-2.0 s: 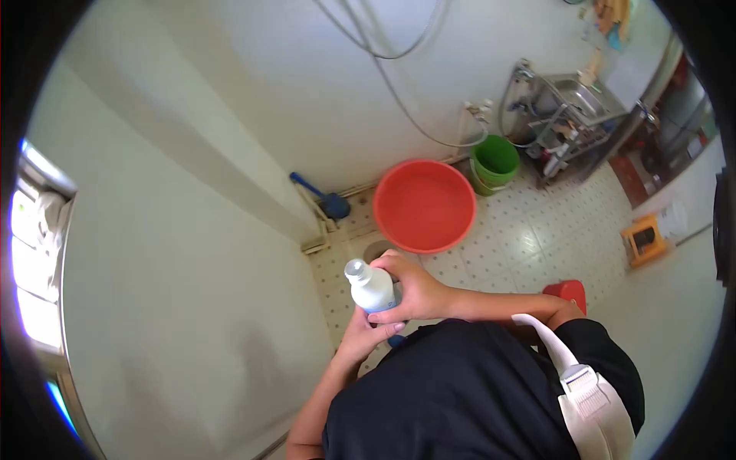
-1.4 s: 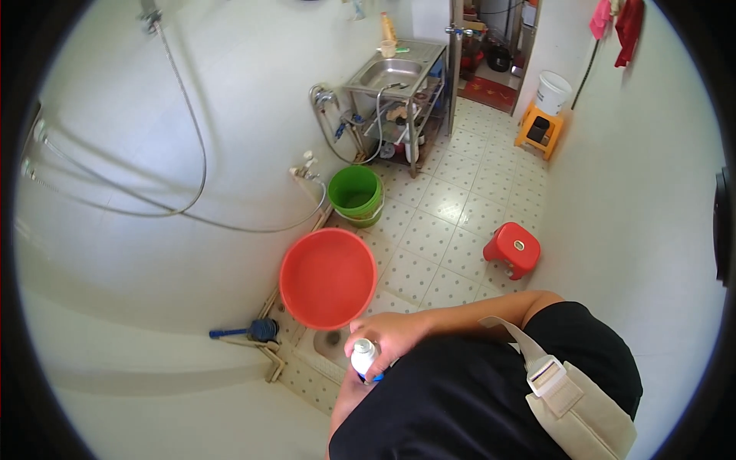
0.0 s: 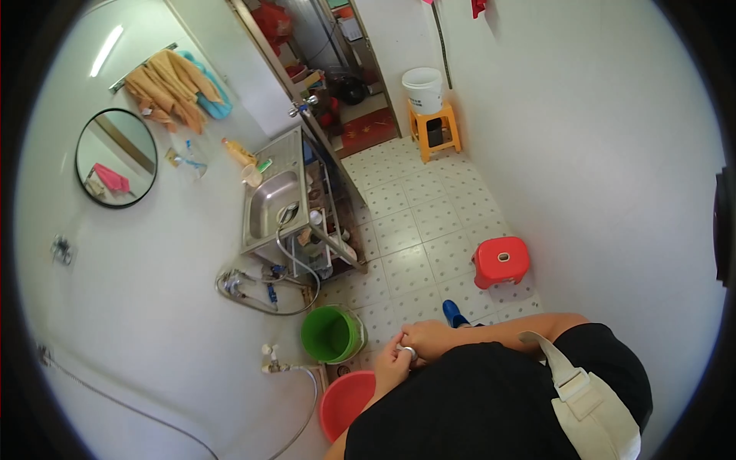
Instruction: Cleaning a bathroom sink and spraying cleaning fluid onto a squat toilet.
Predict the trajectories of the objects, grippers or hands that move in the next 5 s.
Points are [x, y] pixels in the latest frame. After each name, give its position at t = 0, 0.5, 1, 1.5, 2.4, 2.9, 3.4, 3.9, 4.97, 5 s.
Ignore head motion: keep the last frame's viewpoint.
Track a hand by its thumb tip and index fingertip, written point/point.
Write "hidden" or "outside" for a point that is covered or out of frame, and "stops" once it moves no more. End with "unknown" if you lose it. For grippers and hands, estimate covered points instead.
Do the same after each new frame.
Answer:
white and blue cleaner bottle: [408, 355] [380, 254] [350, 199] [317, 187] [300, 189] [305, 195] [310, 190] [311, 190] [318, 164] [319, 162]
chrome faucet lever: [233, 284] [233, 284] [233, 284] [233, 284] [233, 284] [233, 284] [242, 293] [244, 295] [235, 299] [235, 299]
left hand: [406, 350]/[402, 332] [374, 249]/[370, 239] [342, 204]/[335, 190] [335, 194]/[321, 195] [310, 217]/[301, 230] [273, 281]/[278, 299] [251, 296]/[256, 308] [259, 301]/[262, 308] [304, 243]/[288, 255] [305, 244]/[289, 256]
right hand: [411, 365]/[408, 347] [381, 265]/[379, 250] [346, 206]/[349, 198] [306, 184]/[307, 182] [307, 188]/[294, 192] [313, 196]/[298, 197] [316, 193]/[304, 190] [318, 192]/[305, 190] [325, 165]/[312, 168] [327, 162]/[314, 165]

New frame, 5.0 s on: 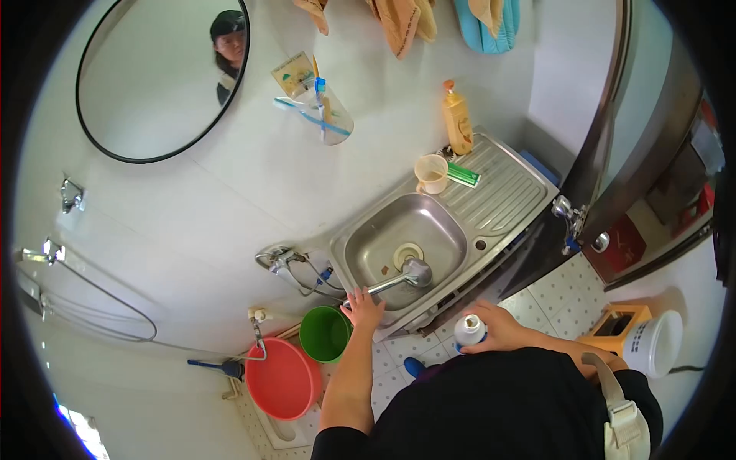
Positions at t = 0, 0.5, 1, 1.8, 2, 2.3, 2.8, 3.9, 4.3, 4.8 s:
white and blue cleaner bottle: [468, 331] [479, 335] [457, 348] [460, 339] [466, 337] [472, 336] [483, 338] [504, 334] [496, 330] [486, 328]
chrome handheld shower head: [406, 275] [404, 270] [395, 258] [386, 235] [375, 224] [385, 220] [361, 220] [334, 253] [365, 264] [350, 269]
left hand: [383, 303]/[362, 287] [383, 300]/[371, 280] [373, 282]/[362, 277] [369, 270]/[359, 268] [367, 263]/[357, 265] [373, 257]/[367, 262] [351, 256]/[349, 266] [335, 290]/[333, 298] [354, 307]/[349, 310] [351, 310]/[346, 315]
right hand: [465, 353]/[464, 321] [473, 354]/[475, 322] [448, 363]/[458, 333] [452, 355]/[461, 326] [457, 354]/[467, 325] [463, 354]/[472, 323] [472, 356]/[482, 324] [495, 354]/[501, 322] [489, 350]/[493, 318] [480, 347]/[484, 315]

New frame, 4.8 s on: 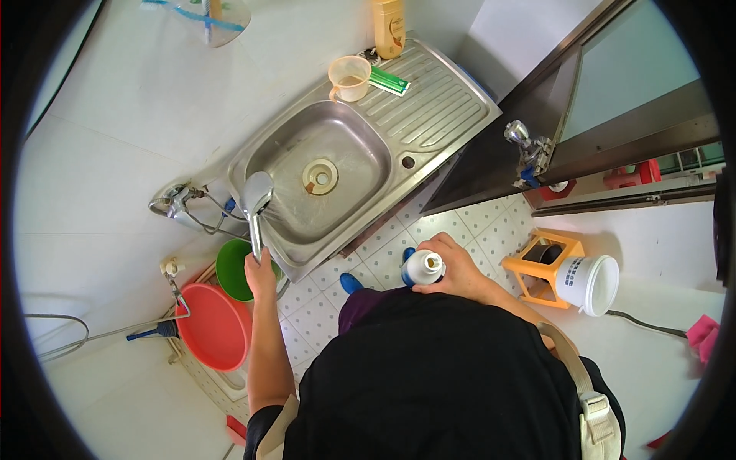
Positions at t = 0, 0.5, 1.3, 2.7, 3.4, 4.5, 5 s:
white and blue cleaner bottle: [422, 268] [414, 269] [402, 273] [355, 263] [255, 364] [203, 408] [204, 416]
chrome handheld shower head: [255, 201] [328, 205] [327, 206] [327, 206] [327, 206] hidden hidden
small brown scrap: [309, 186] hidden hidden [250, 255] [297, 418] [326, 446] outside
left hand: [264, 249]/[259, 254] [309, 244]/[296, 236] [311, 197]/[308, 191] [258, 260]/[248, 251] [304, 418]/[300, 419] [331, 447]/[333, 448] outside
right hand: [417, 290]/[419, 252] [413, 289]/[413, 251] [397, 290]/[404, 256] [367, 281]/[343, 250] [270, 370]/[243, 361] [208, 414]/[202, 406] [210, 423]/[202, 414]

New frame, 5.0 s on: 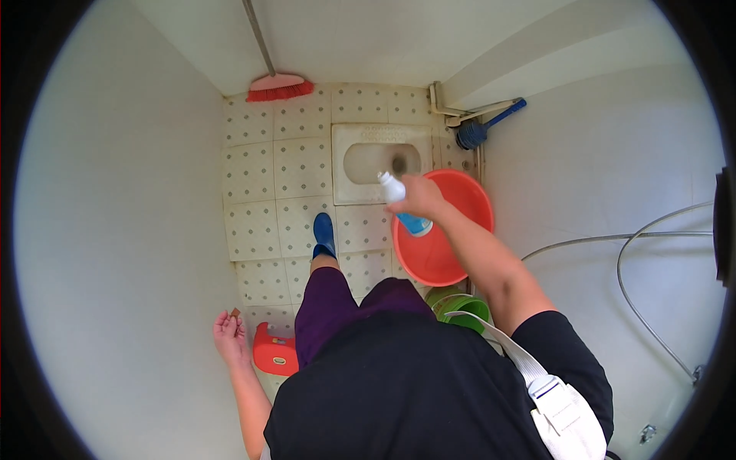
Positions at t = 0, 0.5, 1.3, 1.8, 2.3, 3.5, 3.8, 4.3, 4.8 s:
white and blue cleaner bottle: [403, 204] [406, 164] [439, 199] [381, 175] [452, 125] [469, 138] [472, 178] [449, 195] [382, 288]
small brown scrap: [235, 312] [233, 292] [233, 277] [230, 279] [216, 288] hidden hidden hidden hidden
left hand: [231, 318]/[224, 311] [229, 297]/[222, 290] [229, 281]/[222, 272] [225, 283]/[218, 275] [211, 293]/[205, 286] unknown
right hand: [390, 212]/[403, 189] [396, 170]/[409, 151] [424, 201]/[439, 189] [374, 181]/[385, 164] [437, 126]/[454, 115] [461, 134]/[477, 134] [466, 172]/[482, 181] [442, 177]/[459, 199] [381, 273]/[387, 295]

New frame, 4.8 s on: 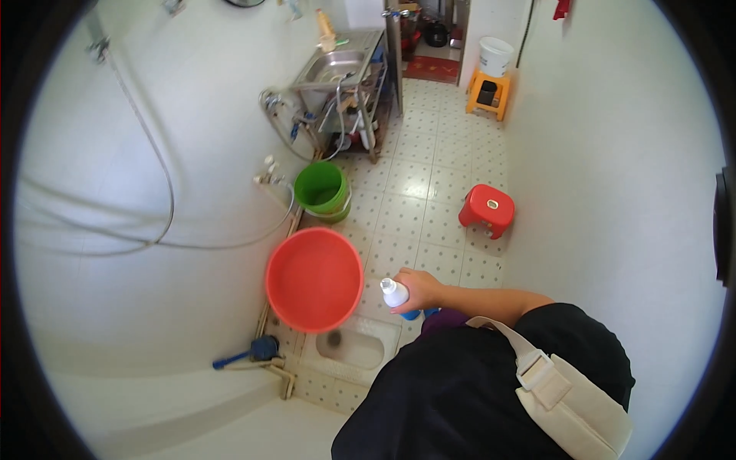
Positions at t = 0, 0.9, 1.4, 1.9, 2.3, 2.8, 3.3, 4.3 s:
white and blue cleaner bottle: [398, 298] [448, 133] [415, 79] [386, 62] [388, 51] [383, 45] stops
left hand: [368, 398]/[357, 389] [348, 218]/[343, 215] [413, 104]/[405, 100] [397, 69]/[389, 74] [392, 66]/[384, 68] [370, 81]/[364, 84] [368, 86]/[363, 90] [291, 118]/[286, 126]
right hand: [395, 312]/[395, 289] [440, 132]/[448, 131] [409, 79]/[417, 79] [385, 58]/[385, 60] [384, 51]/[387, 53] [381, 47]/[387, 46] stops

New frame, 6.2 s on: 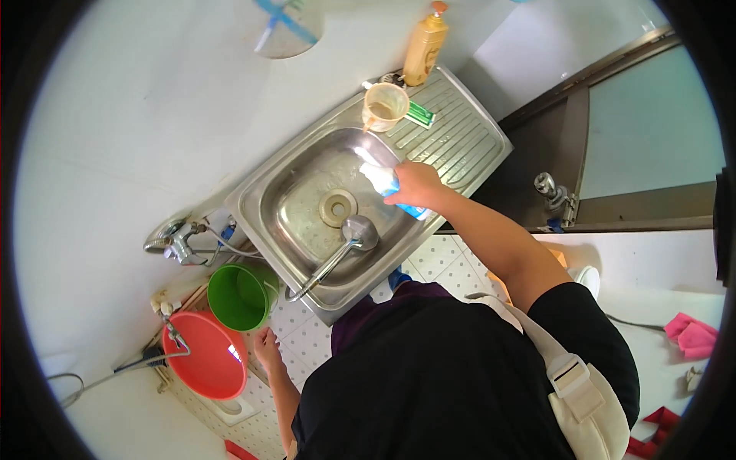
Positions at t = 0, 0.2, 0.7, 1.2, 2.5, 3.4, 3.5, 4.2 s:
white and blue cleaner bottle: [393, 190] [437, 173] [462, 188] [464, 160] [467, 284] [563, 273] [570, 267] [596, 244]
left hand: [270, 329]/[269, 328] [264, 319]/[262, 316] [262, 302]/[261, 301] [274, 299]/[271, 297] [461, 305]/[473, 272] [538, 277]/[550, 260] [546, 270]/[556, 255] [583, 247]/[578, 240]
right hand: [390, 199]/[402, 179] [430, 186]/[447, 171] [452, 196]/[469, 186] [452, 165]/[469, 156] [524, 303]/[524, 277] [578, 291]/[582, 287] [584, 286]/[589, 279] [609, 260]/[613, 251]

